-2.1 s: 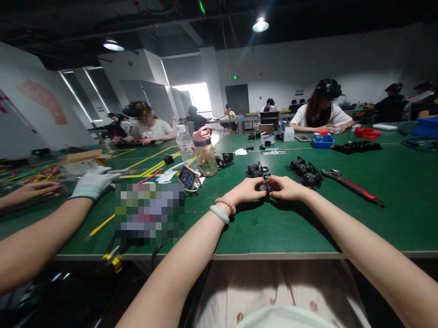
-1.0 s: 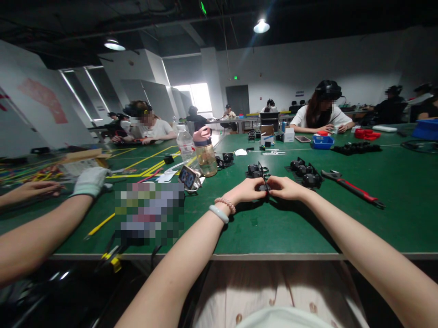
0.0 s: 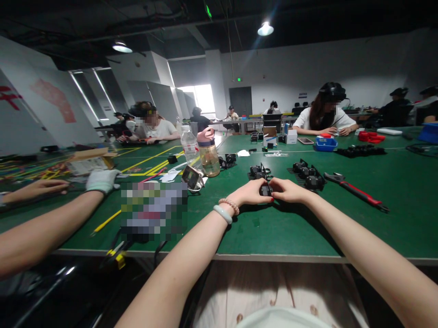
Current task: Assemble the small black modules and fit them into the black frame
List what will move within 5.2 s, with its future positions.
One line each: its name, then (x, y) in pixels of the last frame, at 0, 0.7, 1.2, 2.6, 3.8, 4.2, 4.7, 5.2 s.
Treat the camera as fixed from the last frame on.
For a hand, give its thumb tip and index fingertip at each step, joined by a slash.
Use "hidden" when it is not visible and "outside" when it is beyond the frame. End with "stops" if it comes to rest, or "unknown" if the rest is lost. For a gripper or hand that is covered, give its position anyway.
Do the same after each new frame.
small black switch module: (266, 190) (266, 190) (264, 190) (244, 179) (242, 181) (242, 180) (242, 176) (243, 174)
left hand: (271, 200)/(270, 187) (271, 200)/(270, 187) (268, 200)/(266, 186) (249, 183)/(247, 176) (258, 201)/(248, 185) (255, 194)/(248, 184) (252, 188)/(248, 179) (250, 185)/(248, 177)

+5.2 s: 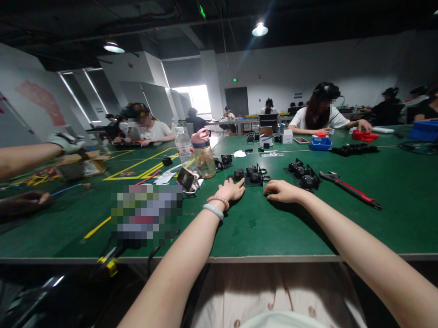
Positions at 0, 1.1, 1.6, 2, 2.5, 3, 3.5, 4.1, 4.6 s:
left hand: (246, 186)/(244, 178) (246, 185)/(244, 178) (248, 185)/(244, 179) (253, 186)/(250, 181) (253, 186)/(251, 181) (255, 187)/(253, 183) (257, 187)/(253, 182) stops
right hand: (269, 198)/(265, 196) (270, 198)/(265, 196) (269, 199)/(265, 196) (269, 199)/(265, 196) (269, 198)/(265, 196) (269, 188)/(263, 178) (267, 190)/(262, 178) (268, 189)/(265, 187) (267, 191)/(266, 182)

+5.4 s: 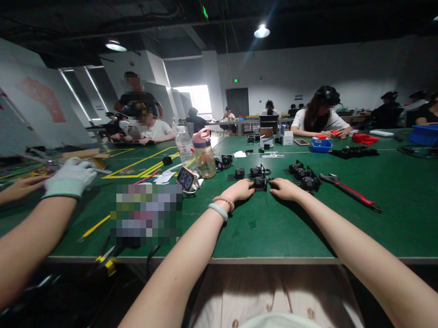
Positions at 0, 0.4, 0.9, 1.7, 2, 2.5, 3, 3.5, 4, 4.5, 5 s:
small black switch module: (260, 183) (260, 184) (261, 186) (262, 190) stops
left hand: (257, 190)/(257, 185) (256, 191)/(256, 187) (256, 194)/(256, 188) (256, 200)/(257, 192) (256, 202)/(257, 192) (261, 198)/(264, 186) (262, 196)/(264, 190) (262, 196)/(265, 189) stops
right hand: (271, 191)/(269, 184) (271, 190)/(269, 184) (271, 190)/(269, 183) (270, 192)/(269, 185) (270, 193)/(268, 186) (271, 196)/(266, 186) (271, 198)/(266, 187) (271, 207)/(265, 187) stops

